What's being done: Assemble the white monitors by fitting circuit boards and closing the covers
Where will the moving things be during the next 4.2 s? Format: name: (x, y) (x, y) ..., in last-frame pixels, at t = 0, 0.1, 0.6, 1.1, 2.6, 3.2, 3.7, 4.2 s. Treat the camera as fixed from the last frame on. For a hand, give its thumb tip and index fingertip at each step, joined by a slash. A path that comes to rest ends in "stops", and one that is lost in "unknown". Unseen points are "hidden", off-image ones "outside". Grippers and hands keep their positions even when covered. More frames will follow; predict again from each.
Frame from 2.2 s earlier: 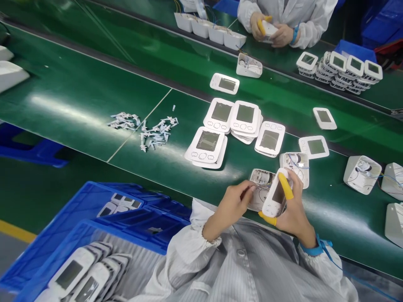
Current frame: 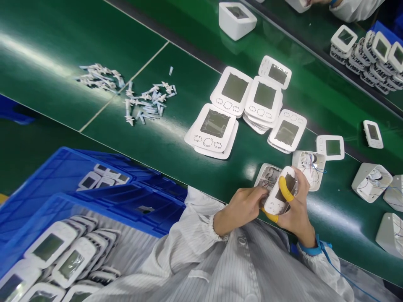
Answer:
white monitor front cover with screen: (281, 191) (280, 191) (280, 191) (280, 191) (279, 192) (276, 193) (269, 190) (273, 189)
white monitor base housing: (266, 181) (266, 181) (266, 181) (267, 180) (266, 180) (266, 178) (262, 184) (269, 194)
left hand: (256, 194)/(267, 199) (255, 195)/(266, 200) (259, 195)/(268, 198) (261, 191)/(269, 194) (250, 194)/(264, 179) (260, 189)/(271, 194) (254, 195)/(261, 194) (258, 194)/(259, 184)
right hand: (267, 202)/(276, 179) (266, 201)/(276, 178) (266, 201)/(276, 180) (265, 201)/(275, 183) (265, 202)/(276, 182) (262, 205)/(274, 182) (267, 202)/(267, 177) (263, 200)/(291, 174)

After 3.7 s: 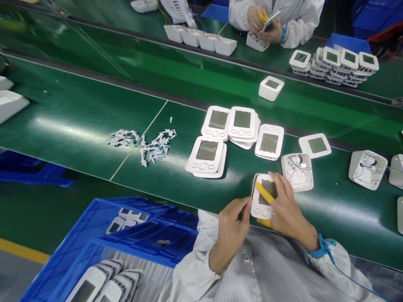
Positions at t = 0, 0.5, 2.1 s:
white monitor front cover with screen: (264, 196) (266, 194) (247, 211)
white monitor base housing: (255, 191) (264, 200) (257, 201)
left hand: (248, 203)/(255, 201) (254, 202)/(254, 192) (226, 186)/(247, 184)
right hand: (266, 208)/(257, 185) (261, 207)/(277, 177) (260, 226)/(277, 202)

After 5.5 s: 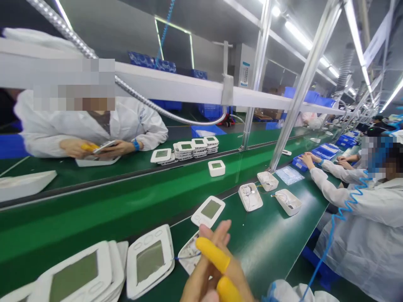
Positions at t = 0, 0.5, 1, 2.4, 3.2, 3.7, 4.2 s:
left hand: (209, 272)/(230, 232) outside/(251, 281) outside/(244, 283) outside (151, 278)/(181, 280) (160, 283)/(175, 279) (176, 283)/(188, 285)

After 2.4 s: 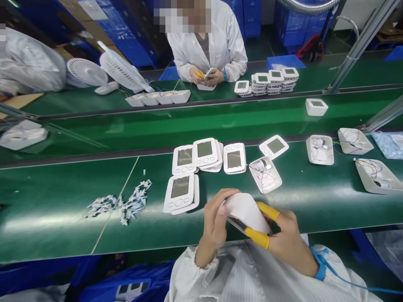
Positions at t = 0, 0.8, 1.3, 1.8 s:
white monitor front cover with screen: (238, 224) (257, 202) (259, 198) (257, 195)
white monitor base housing: (247, 211) (258, 206) (260, 199) (258, 200)
left hand: (225, 204)/(241, 195) (234, 166)/(248, 178) (238, 171)/(245, 175) (246, 177)/(251, 183)
right hand: (247, 227)/(250, 208) (267, 210)/(264, 209) (267, 211)/(266, 208) (281, 197)/(268, 200)

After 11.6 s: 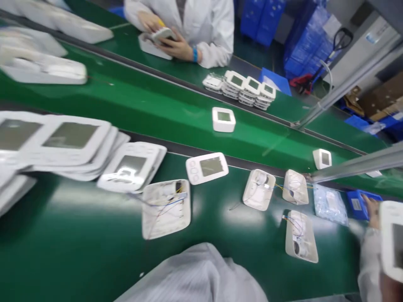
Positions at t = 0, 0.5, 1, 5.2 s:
white front cover with screen and circuit board: hidden (240, 270) (229, 273) outside

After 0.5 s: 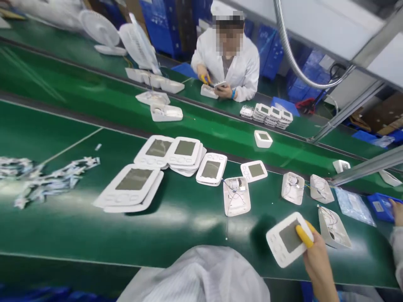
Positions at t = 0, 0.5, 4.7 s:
white front cover with screen and circuit board: (290, 239) (280, 243) (145, 243)
right hand: (296, 233)/(297, 224) (280, 257)/(286, 250) (149, 264)/(139, 250)

